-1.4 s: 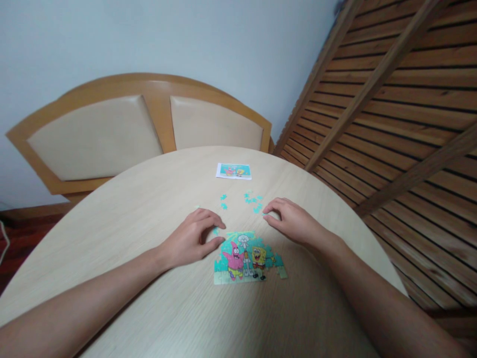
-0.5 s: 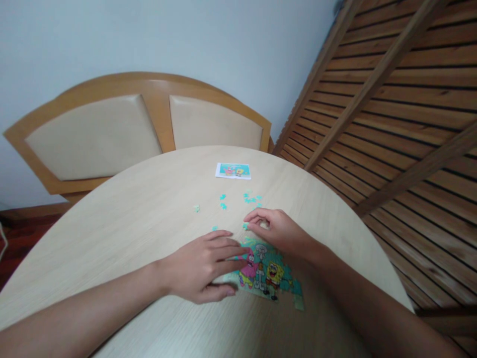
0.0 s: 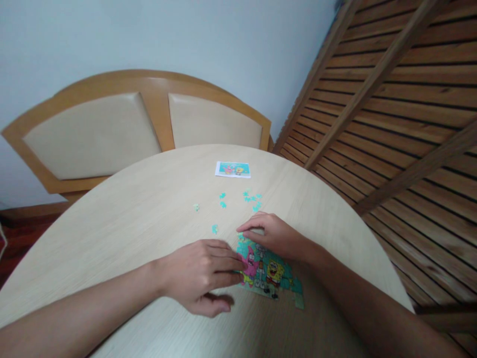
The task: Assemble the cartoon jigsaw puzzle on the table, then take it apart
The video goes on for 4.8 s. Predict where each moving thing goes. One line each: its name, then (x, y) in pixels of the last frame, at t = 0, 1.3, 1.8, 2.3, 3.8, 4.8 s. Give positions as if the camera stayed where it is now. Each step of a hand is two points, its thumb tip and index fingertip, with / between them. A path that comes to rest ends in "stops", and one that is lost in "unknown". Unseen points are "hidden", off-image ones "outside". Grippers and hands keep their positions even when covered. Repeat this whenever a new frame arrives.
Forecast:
partly assembled cartoon jigsaw: (262, 271) (261, 270) (253, 261) (249, 258) (250, 258) (240, 238)
turquoise patterned puzzle piece: (215, 229) (214, 229) (220, 231) (224, 234) (227, 234) hidden
pale green puzzle piece: (299, 301) (299, 302) (293, 277) (288, 276) (288, 276) (269, 251)
left hand: (234, 307)/(248, 287) (214, 233)/(217, 222) (217, 231)/(223, 226) (220, 235)/(226, 232) (222, 240)/(225, 243) (223, 254)/(231, 244)
right hand: (244, 232)/(236, 233) (249, 265)/(244, 242) (245, 253)/(233, 236) (242, 251)/(229, 234) (242, 251)/(230, 234) (264, 206)/(263, 198)

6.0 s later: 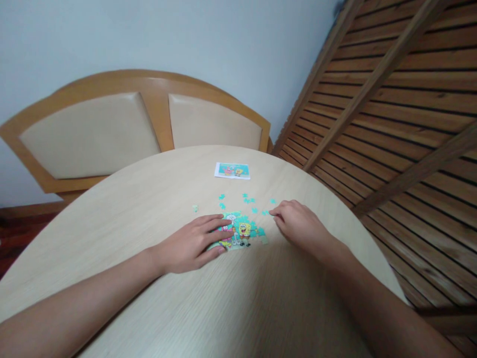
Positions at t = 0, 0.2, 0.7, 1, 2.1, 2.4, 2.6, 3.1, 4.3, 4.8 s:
pale green puzzle piece: (264, 241) (264, 241) (257, 226) (251, 233) (253, 231) (250, 235) (250, 235) hidden hidden hidden
right hand: (277, 216)/(269, 217) (276, 222)/(272, 219) (255, 222)/(256, 224) (248, 230)/(252, 233) (257, 229)/(256, 232) (250, 235)/(250, 235) (251, 234)/(251, 236) (266, 212)/(265, 214) (273, 209)/(272, 208) (265, 210)/(260, 207)

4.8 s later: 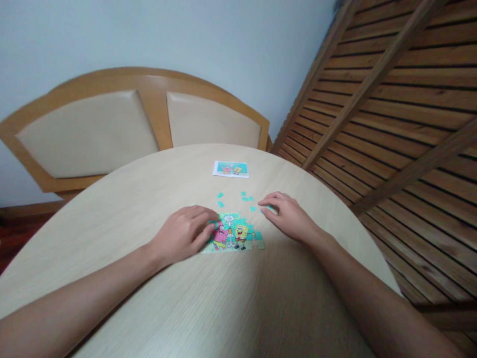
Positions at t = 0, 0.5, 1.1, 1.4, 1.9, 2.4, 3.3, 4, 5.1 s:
partly assembled cartoon jigsaw: (232, 232) (229, 232) (229, 232) (229, 232) (229, 232) (230, 231) (230, 230) (234, 240) (244, 257)
pale green puzzle piece: (194, 206) (195, 206) (216, 223) (225, 236) (244, 222) (252, 233) (251, 240) hidden hidden
left hand: (214, 226)/(219, 222) (196, 209)/(199, 201) (219, 227)/(216, 218) (229, 238)/(224, 227) (226, 246)/(232, 239) (228, 265)/(240, 255) (227, 265)/(241, 255) (231, 276)/(245, 267) (233, 341)/(255, 305)
right hand: (263, 209)/(259, 206) (255, 226)/(250, 216) (243, 233)/(241, 226) (226, 242)/(230, 237) (244, 222)/(245, 228) (254, 240)/(258, 243) (253, 243)/(254, 239) (273, 206)/(268, 203) (271, 212)/(268, 208)

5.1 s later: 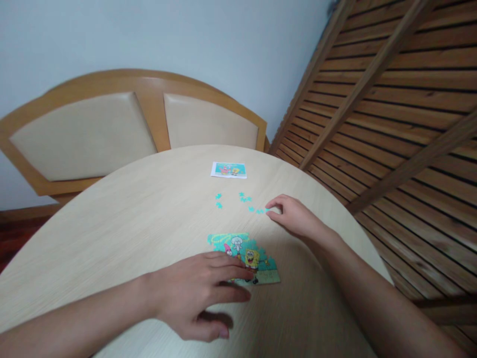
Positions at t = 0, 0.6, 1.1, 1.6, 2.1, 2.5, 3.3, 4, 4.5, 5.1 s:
partly assembled cartoon jigsaw: (242, 258) (243, 258) (241, 256) (240, 250) stops
turquoise puzzle piece: (268, 211) (268, 212) (265, 210) (253, 219) (247, 227) (247, 228) (248, 228) hidden hidden hidden
turquoise puzzle piece: (260, 212) (260, 212) (260, 212) hidden hidden hidden hidden hidden hidden (268, 226)
turquoise puzzle piece: (251, 209) (251, 209) (251, 209) (251, 209) (251, 209) (251, 209) (251, 209) (262, 216) stops
left hand: (232, 342)/(254, 305) outside/(254, 310) (235, 344)/(254, 301) (236, 329)/(257, 290) (235, 330)/(257, 291) (236, 332)/(256, 290) (235, 331)/(255, 290) (236, 333)/(255, 291) (236, 329)/(254, 291) (236, 328)/(254, 291)
right hand: (269, 212)/(266, 208) (269, 214)/(266, 210) (263, 209)/(261, 207) (252, 219)/(248, 216) (249, 227)/(249, 227) (249, 227)/(249, 229) (250, 222)/(250, 222) (264, 215)/(260, 218) (267, 217)/(266, 220) (270, 227)/(267, 224)

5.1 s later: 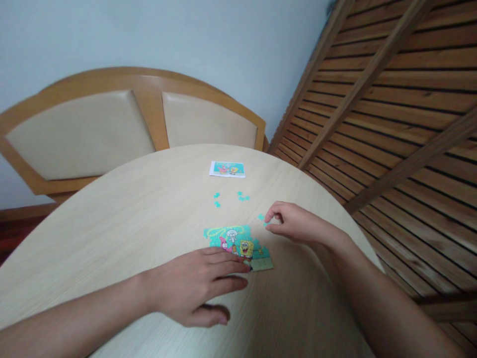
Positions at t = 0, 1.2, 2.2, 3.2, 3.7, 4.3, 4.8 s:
turquoise puzzle piece: (266, 225) (254, 231) hidden hidden hidden hidden hidden
turquoise puzzle piece: (261, 217) hidden (257, 216) (261, 220) (258, 226) (255, 227) hidden
right hand: (268, 226)/(266, 223) (257, 233)/(252, 226) (262, 214)/(255, 210) (263, 224)/(262, 222) (259, 229)/(256, 225) (257, 229)/(254, 228) (249, 208)/(240, 197)

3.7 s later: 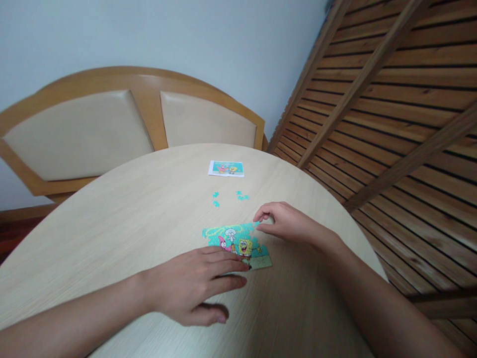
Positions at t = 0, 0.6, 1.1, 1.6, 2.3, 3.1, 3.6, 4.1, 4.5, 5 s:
partly assembled cartoon jigsaw: (236, 246) (236, 246) (236, 246) (236, 246) (229, 243) (225, 236) stops
turquoise puzzle piece: (238, 193) (238, 193) (238, 193) (239, 193) (250, 197) hidden hidden hidden hidden hidden
turquoise puzzle piece: (240, 198) (240, 198) (240, 197) hidden hidden (256, 215) (257, 216) (258, 217) (258, 217) hidden
turquoise puzzle piece: (245, 197) (245, 197) hidden hidden hidden hidden hidden (262, 209) (262, 210) hidden
left hand: (231, 323)/(250, 286) (231, 322)/(250, 287) (234, 322)/(252, 287) (233, 322)/(252, 287) (233, 310)/(247, 279) (228, 268)/(236, 254) stops
right hand: (258, 228)/(255, 225) (256, 228)/(253, 227) (248, 207)/(239, 196) (246, 207)/(239, 199) (254, 206)/(249, 206) (260, 214)/(251, 214) (258, 218)/(257, 216) (268, 209)/(258, 203) (261, 203)/(257, 202) (220, 203)/(218, 202)

